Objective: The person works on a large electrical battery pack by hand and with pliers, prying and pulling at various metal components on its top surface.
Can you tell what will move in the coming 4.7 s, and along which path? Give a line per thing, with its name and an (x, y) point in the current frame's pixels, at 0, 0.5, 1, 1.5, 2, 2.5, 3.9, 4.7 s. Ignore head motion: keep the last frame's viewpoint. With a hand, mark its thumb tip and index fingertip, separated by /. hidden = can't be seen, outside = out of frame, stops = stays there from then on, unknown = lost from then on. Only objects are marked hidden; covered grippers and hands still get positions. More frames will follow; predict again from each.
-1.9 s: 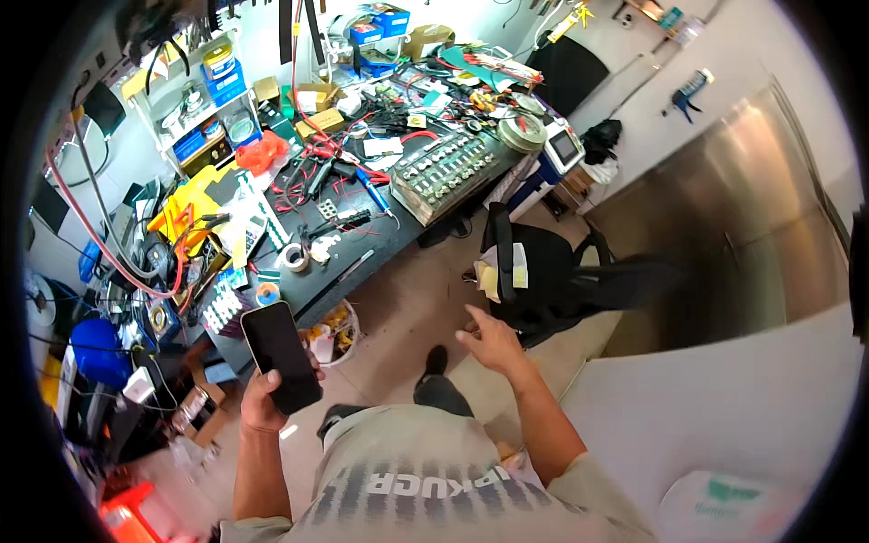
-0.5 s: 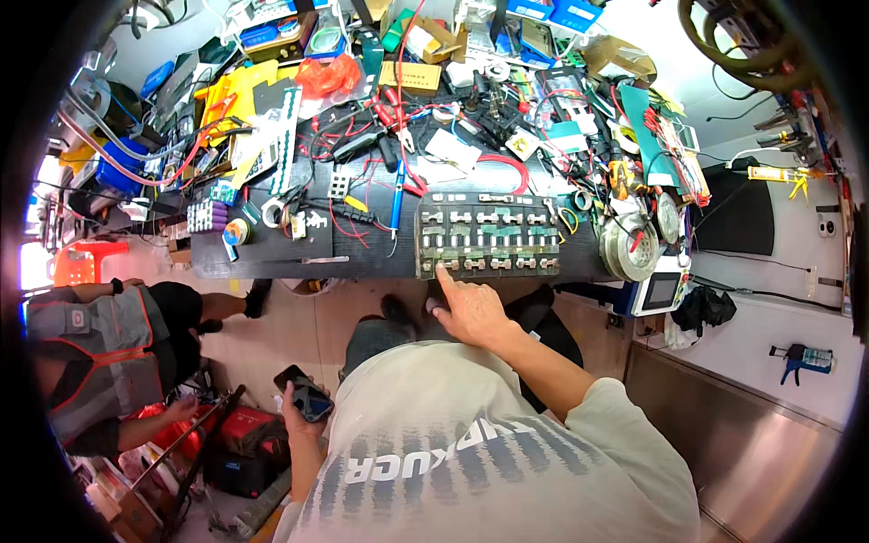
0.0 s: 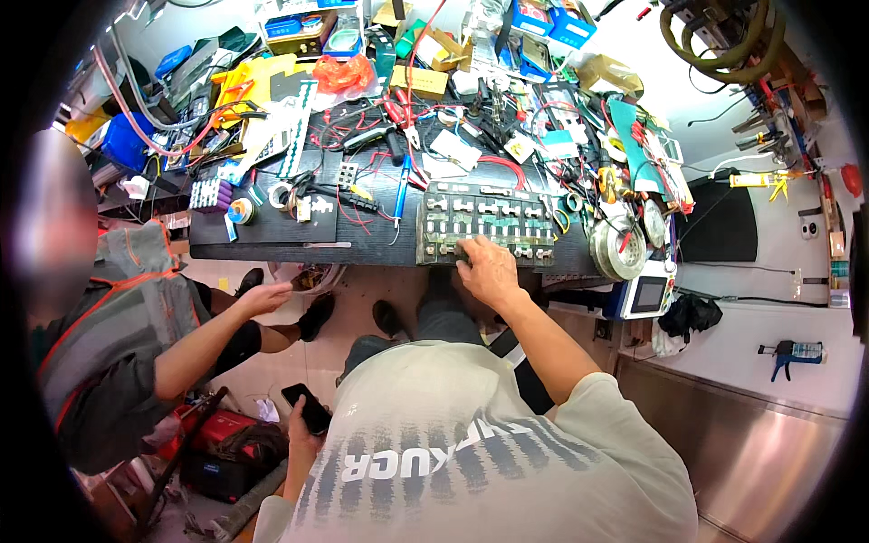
black smartphone: (307, 409) (322, 419) (318, 417) (319, 406) (323, 407) (323, 400) (323, 387) (321, 378)
left hand: (302, 394)/(312, 401) (319, 408)/(329, 412) (316, 408)/(324, 412) (322, 398)/(334, 400) (328, 400)/(339, 401) (330, 395)/(340, 394) (373, 271)/(377, 289) (379, 256)/(378, 272)
right hand: (461, 261)/(462, 247) (462, 255)/(466, 249) (466, 252)/(471, 249) (496, 253)/(498, 245) (499, 257)/(502, 239) (455, 297)/(466, 248) (480, 290)/(504, 253) (529, 266)/(551, 238)

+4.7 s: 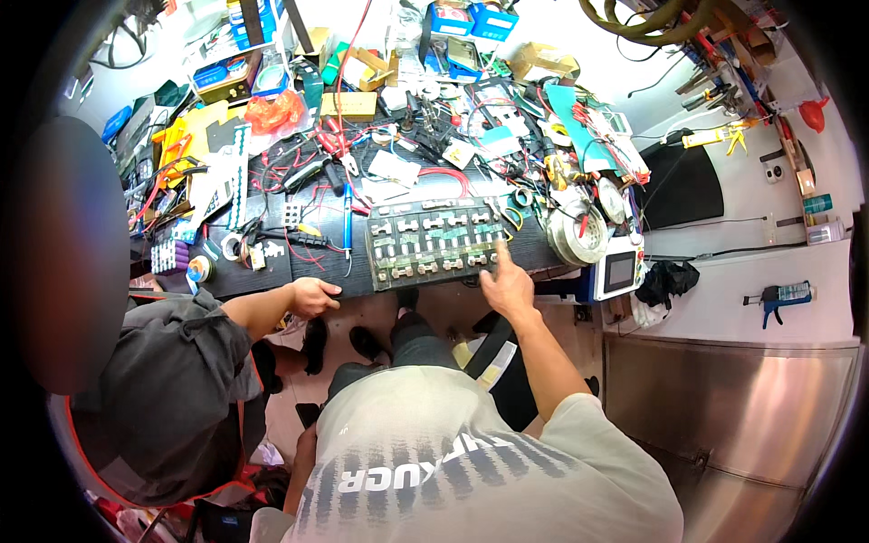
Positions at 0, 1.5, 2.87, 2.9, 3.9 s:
black smartphone: (308, 417) (316, 427) (314, 429) (315, 431) (383, 424)
left hand: (339, 288)/(342, 304) (321, 422)/(335, 423) (317, 422)/(326, 423) (317, 423)/(327, 423) (385, 412)/(390, 417)
right hand: (486, 272)/(504, 239) (435, 238)/(438, 204) (461, 275)/(464, 252) (459, 274)/(461, 249) (463, 237)/(462, 230)

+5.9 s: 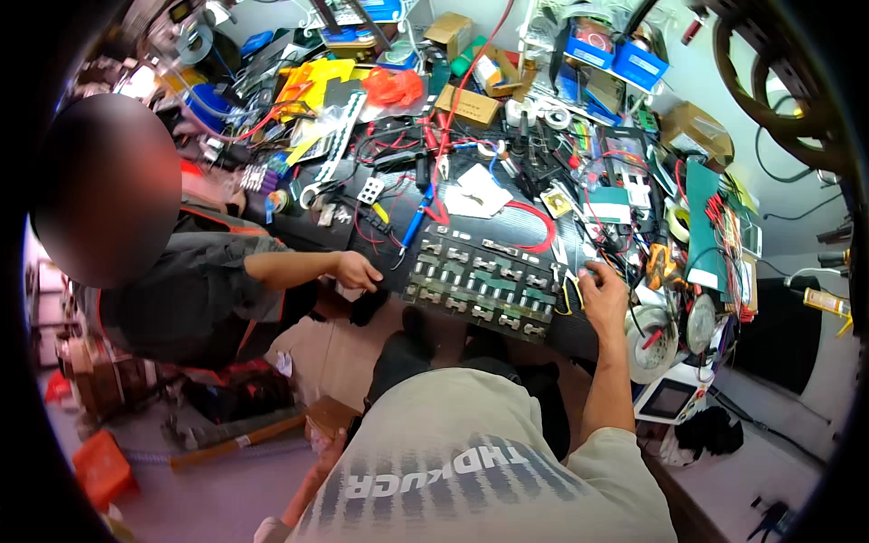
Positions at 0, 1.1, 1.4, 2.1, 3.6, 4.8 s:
black smartphone: hidden (291, 379) (262, 331) (302, 360) (297, 396) (306, 247)
red-handled pliers: (440, 151) (440, 151) (440, 151) (440, 151) (504, 106) (462, 388)
small metal strip: (591, 274) (444, 257) (476, 244) (451, 197) hidden hidden
left hand: (345, 374)/(351, 373) (281, 366)/(306, 375) (247, 320)/(282, 321) (291, 348)/(319, 359) (285, 388)/(318, 394) (283, 233)/(307, 231)
right hand: (582, 271)/(587, 264) (439, 268)/(451, 256) (465, 251)/(480, 240) (441, 207)/(455, 196) (543, 102)/(534, 108) (423, 409)/(443, 381)

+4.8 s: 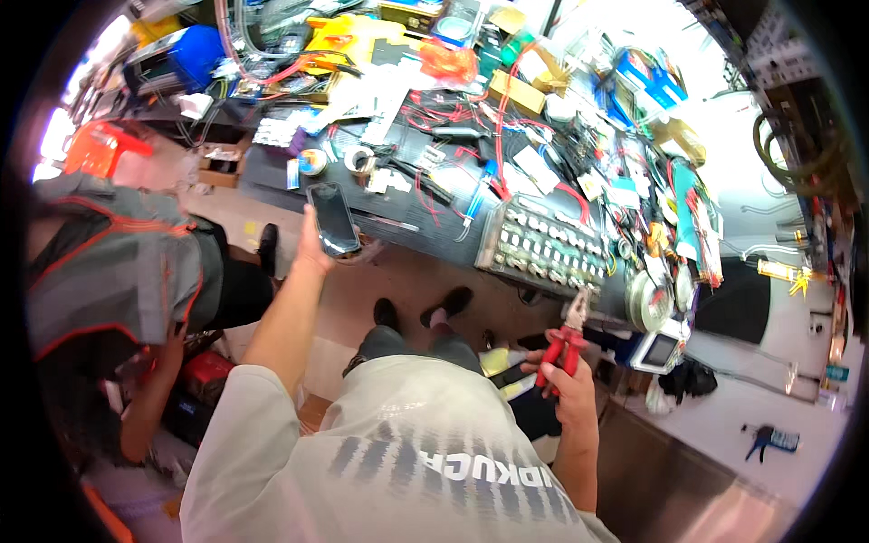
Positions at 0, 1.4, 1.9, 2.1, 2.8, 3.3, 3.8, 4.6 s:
black smartphone: (333, 220) (346, 200) stops
red-handled pliers: (568, 342) (506, 303) (522, 299) (572, 268) (515, 299) (524, 294) stops
left hand: (305, 203)/(332, 201) (472, 290)/(474, 299) (496, 294)/(497, 311) (503, 290)/(508, 310) (500, 287)/(508, 300) (510, 285)/(518, 299) (513, 278)/(517, 296) (508, 283)/(521, 293)
right hand: (548, 366)/(547, 340) (500, 318)/(494, 317) (531, 304)/(505, 312) (574, 295)/(541, 285) (514, 316)/(505, 315) (527, 304)/(518, 314) (533, 306)/(509, 317) (533, 308)/(515, 312)

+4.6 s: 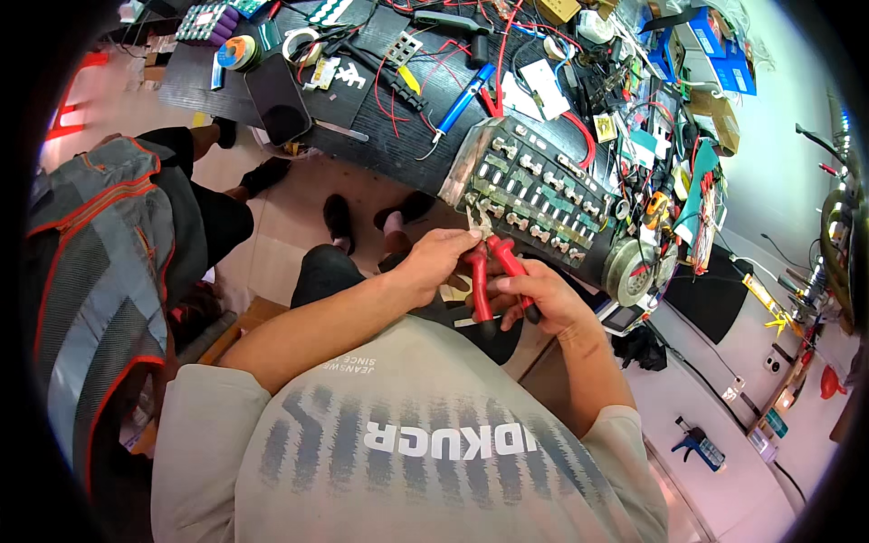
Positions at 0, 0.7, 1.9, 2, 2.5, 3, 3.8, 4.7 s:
red-handled pliers: (490, 255) (493, 244) (497, 243) (498, 239) (499, 235) (494, 244) (502, 237) (522, 168)
left hand: (476, 229)/(490, 244) (479, 220)/(498, 238) (475, 219)/(499, 226) (476, 217)/(498, 226) (456, 225)/(469, 197) (461, 217)/(473, 204) (426, 210)/(432, 190) (369, 213)/(373, 171)
right hand: (501, 280)/(478, 272) (513, 240)/(475, 246) (497, 275)/(549, 243) (502, 268)/(545, 240) (521, 250)/(547, 237) (485, 247)/(513, 246) (512, 227)/(530, 221) (558, 116)/(545, 135)

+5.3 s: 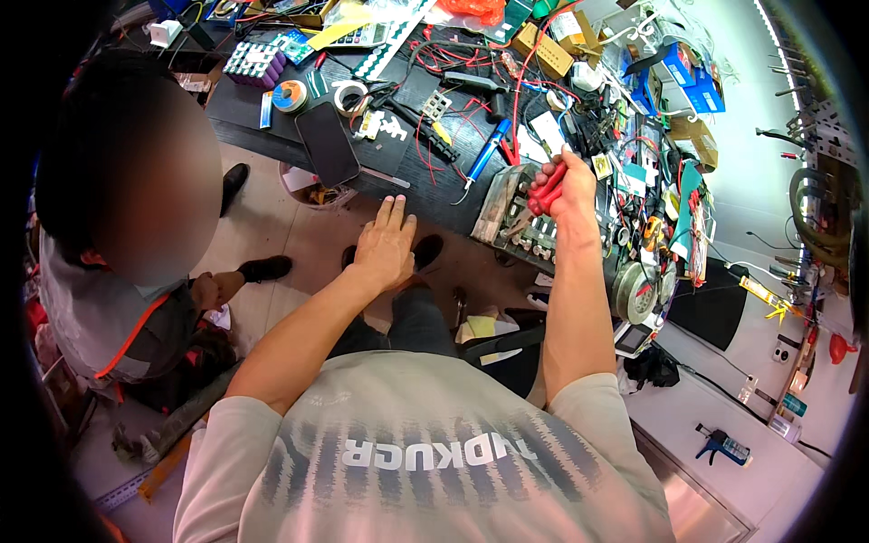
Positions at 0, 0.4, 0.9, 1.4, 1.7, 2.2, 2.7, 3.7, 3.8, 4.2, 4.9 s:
red-handled pliers: (543, 198) (557, 225) (560, 246) (558, 253) (550, 254) (550, 234) (737, 211) (525, 306) (525, 305) (521, 299) (508, 314)
left hand: (406, 251)/(410, 215) (403, 253)/(408, 216) (397, 248)/(403, 214) (401, 255)/(404, 214) (401, 257)/(405, 216) (403, 260)/(405, 217) (414, 255)/(406, 217) (472, 280)/(475, 286) (471, 281)/(473, 286) (456, 276)/(459, 281) (312, 198)/(322, 202)
right hand: (565, 147)/(556, 158) (613, 196)/(592, 201) (619, 247)/(597, 241) (620, 257)/(600, 241) (611, 260)/(599, 241) (599, 208)/(581, 213) (821, 225)/(793, 191) (584, 303)/(560, 291) (584, 302)/(560, 289) (576, 297)/(560, 277) (556, 323)/(551, 288)

